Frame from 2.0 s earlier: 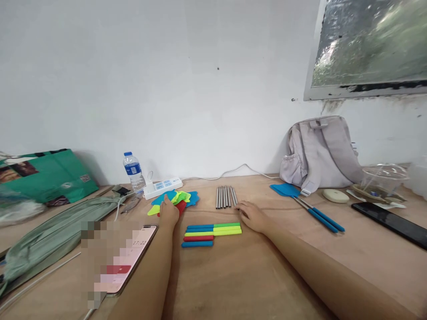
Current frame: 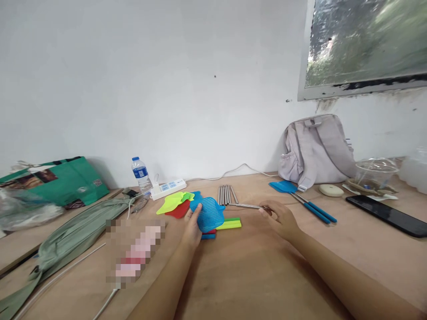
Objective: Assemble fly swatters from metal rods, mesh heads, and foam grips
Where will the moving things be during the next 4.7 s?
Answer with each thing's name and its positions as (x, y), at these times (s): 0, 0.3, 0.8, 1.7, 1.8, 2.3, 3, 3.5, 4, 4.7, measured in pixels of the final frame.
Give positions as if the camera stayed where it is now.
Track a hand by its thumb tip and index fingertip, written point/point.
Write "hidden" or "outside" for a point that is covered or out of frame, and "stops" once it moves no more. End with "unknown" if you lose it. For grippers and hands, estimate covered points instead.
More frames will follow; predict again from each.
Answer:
blue mesh swatter head: (209, 214) (212, 216) (211, 216) (217, 217) (217, 218) (218, 218) (215, 194) (254, 156) (313, 194) (311, 203)
metal rod: (248, 206) (247, 211) (247, 211) (256, 213) (256, 214) (256, 218) (251, 209) (259, 198) (264, 213) (259, 225)
left hand: (202, 204)/(202, 203) (205, 205)/(204, 204) (205, 205)/(204, 204) (220, 219)/(209, 205) (221, 219)/(210, 206) (222, 223)/(208, 205) (194, 208)/(195, 204) (208, 235)/(210, 235) (209, 239)/(212, 238) (206, 245)/(214, 243)
right hand: (261, 211)/(259, 211) (260, 213)/(259, 212) (261, 213)/(258, 212) (265, 214)/(266, 213) (264, 215)/(266, 215) (263, 218)/(267, 225) (259, 210)/(267, 221) (263, 204)/(259, 202) (257, 217)/(260, 216) (257, 220)/(259, 219)

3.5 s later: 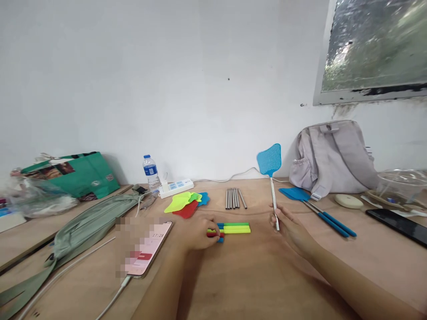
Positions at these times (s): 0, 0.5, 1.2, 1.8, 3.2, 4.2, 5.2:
blue mesh swatter head: (270, 159) (336, 204) (331, 213) (336, 220) (323, 224) (322, 222) (320, 220)
metal rod: (274, 204) (279, 220) (272, 231) (272, 233) (267, 224) stops
blue foam grip: (218, 240) (217, 239) (219, 246) (238, 243) (232, 228) (234, 229) (235, 233)
left hand: (216, 237)/(218, 237) (218, 242)/(220, 241) (215, 248)/(222, 247) (236, 246)/(246, 241) (238, 231)/(236, 225) (238, 232)/(237, 228) (237, 236)/(236, 236)
right hand: (276, 210)/(271, 208) (269, 223)/(271, 223) (269, 227)/(271, 225) (270, 230)/(274, 229) (278, 214)/(273, 221) (276, 221)/(280, 231) (276, 220)/(281, 231)

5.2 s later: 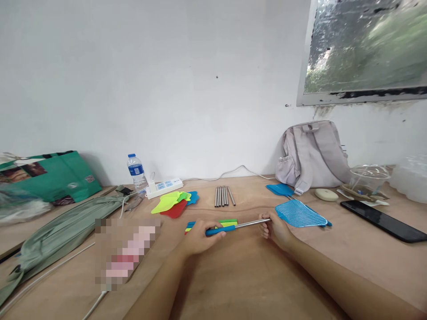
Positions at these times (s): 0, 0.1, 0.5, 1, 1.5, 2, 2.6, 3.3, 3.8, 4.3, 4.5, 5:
blue mesh swatter head: (300, 213) (300, 214) (299, 217) (302, 228) (318, 251) (314, 250) (325, 251) (298, 187) (228, 155) (218, 166) (212, 165) (198, 174)
metal rod: (253, 222) (253, 223) (253, 226) (251, 232) (261, 244) (264, 247) (261, 246) (260, 213) (224, 189) (225, 196) (223, 198) (217, 207)
blue foam grip: (220, 230) (220, 231) (222, 232) (221, 234) (232, 242) (237, 246) (234, 245) (240, 229) (221, 220) (231, 229) stops
left hand: (224, 233)/(224, 233) (225, 234)/(224, 237) (226, 235)/(224, 240) (227, 238)/(218, 243) (240, 249)/(224, 253) (246, 253)/(229, 256) (244, 253)/(226, 255) (240, 230)/(237, 243) (218, 212)/(229, 223) (233, 226)/(240, 229) (236, 228)/(241, 230) (240, 236)/(243, 225)
right hand: (262, 215)/(266, 226) (261, 216)/(265, 226) (259, 219)/(262, 229) (256, 225)/(260, 236) (263, 237)/(269, 251) (263, 240)/(272, 255) (263, 240)/(269, 252) (241, 233)/(245, 240) (243, 229)/(250, 231) (244, 230)/(249, 232) (241, 235)/(246, 234) (235, 243)/(244, 235)

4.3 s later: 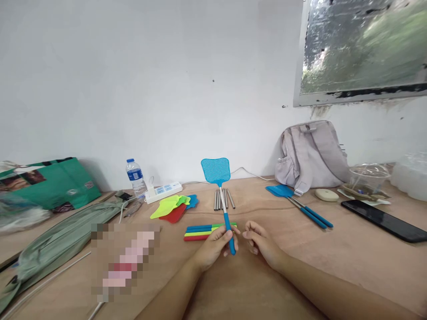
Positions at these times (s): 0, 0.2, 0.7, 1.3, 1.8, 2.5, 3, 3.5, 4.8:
blue mesh swatter head: (216, 170) (210, 169) (196, 178) (211, 177) (265, 182) (279, 190) stops
metal rod: (223, 200) (221, 201) (216, 211) (233, 206) (285, 192) (299, 202) stops
blue foam grip: (230, 234) (231, 234) (231, 232) (248, 227) (306, 201) (322, 216) stops
neon yellow mesh swatter head: (165, 207) (165, 207) (165, 207) (165, 207) (165, 207) (165, 207) (165, 207) (168, 208) (196, 207)
metal rod: (231, 198) (231, 198) (231, 198) (231, 198) (231, 198) (231, 198) (229, 199) (235, 202) (252, 201)
left hand: (232, 230)/(239, 233) (235, 232)/(241, 234) (239, 240)/(242, 229) (217, 224)/(219, 217) (178, 215)/(185, 209) (173, 218)/(180, 209) (173, 219)/(173, 207) (178, 218)/(180, 209) (198, 215)/(205, 206)
right hand: (244, 234)/(249, 236) (241, 240)/(245, 238) (234, 247)/(243, 239) (254, 233)/(249, 235) (312, 207)/(309, 208) (278, 213)/(274, 212) (236, 210)/(232, 208) (240, 209)/(242, 209) (262, 217)/(257, 210)

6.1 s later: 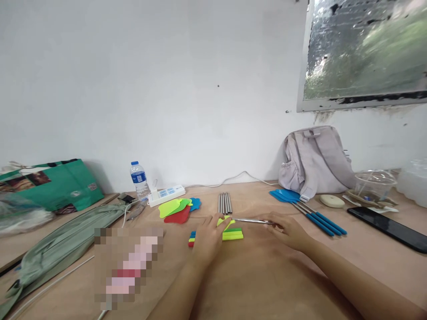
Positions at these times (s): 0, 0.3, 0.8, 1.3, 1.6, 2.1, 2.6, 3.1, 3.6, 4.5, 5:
neon yellow mesh swatter head: (221, 222) (221, 225) (222, 223) (219, 222) (215, 221) (206, 226) (208, 221) (217, 202) (285, 187) (310, 212) (312, 213)
metal rod: (255, 221) (255, 220) (255, 222) (253, 222) (253, 225) (248, 236) (249, 235) (251, 224) (268, 218) (264, 228) (268, 225)
left hand: (218, 229)/(233, 219) (219, 231)/(232, 220) (219, 230)/(232, 219) (216, 230)/(230, 219) (215, 230)/(230, 220) (218, 229)/(225, 228) (223, 226)/(226, 227) (216, 221)/(225, 214) (223, 240)/(226, 236) (225, 240)/(226, 238) (230, 234)/(230, 234)
right hand: (268, 228)/(258, 221) (270, 227)/(260, 219) (268, 228)/(258, 221) (267, 229)/(258, 224) (267, 230)/(259, 226) (256, 241)/(251, 241) (254, 240)/(261, 253) (259, 229)/(257, 237) (267, 216)/(268, 220) (271, 214)/(264, 223) (276, 218)/(271, 219)

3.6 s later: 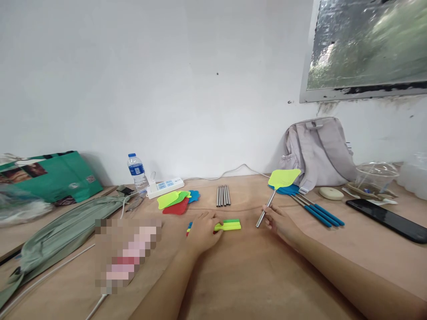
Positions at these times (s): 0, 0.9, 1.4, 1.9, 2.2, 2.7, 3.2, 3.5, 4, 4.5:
neon yellow mesh swatter head: (284, 179) (308, 203) (310, 204) (305, 205) (302, 206) (310, 213) (317, 219) (330, 210) (273, 177) (285, 200)
metal rod: (266, 209) (261, 219) (265, 216) (266, 216) (267, 219) (272, 225) (276, 231) (282, 228) (249, 202) (253, 214)
neon yellow foam grip: (228, 228) (229, 227) (235, 223) (241, 223) (244, 227) (248, 232) (252, 236) (257, 236) (234, 219) (232, 223)
left hand: (220, 230)/(223, 226) (222, 230)/(223, 228) (227, 225)/(227, 224) (233, 226)/(233, 227) (242, 233)/(241, 230) (248, 236)/(244, 236) (253, 241)/(247, 244) (257, 240)/(252, 244) (234, 220)/(236, 230) (231, 225)/(235, 223)
right hand: (264, 208)/(265, 211) (268, 205)/(261, 214) (273, 209)/(268, 210) (269, 211)/(264, 213) (267, 211)/(259, 221) (274, 215)/(272, 230) (274, 220)/(277, 236) (276, 217)/(280, 233) (280, 200)/(279, 213) (295, 196)/(284, 192)

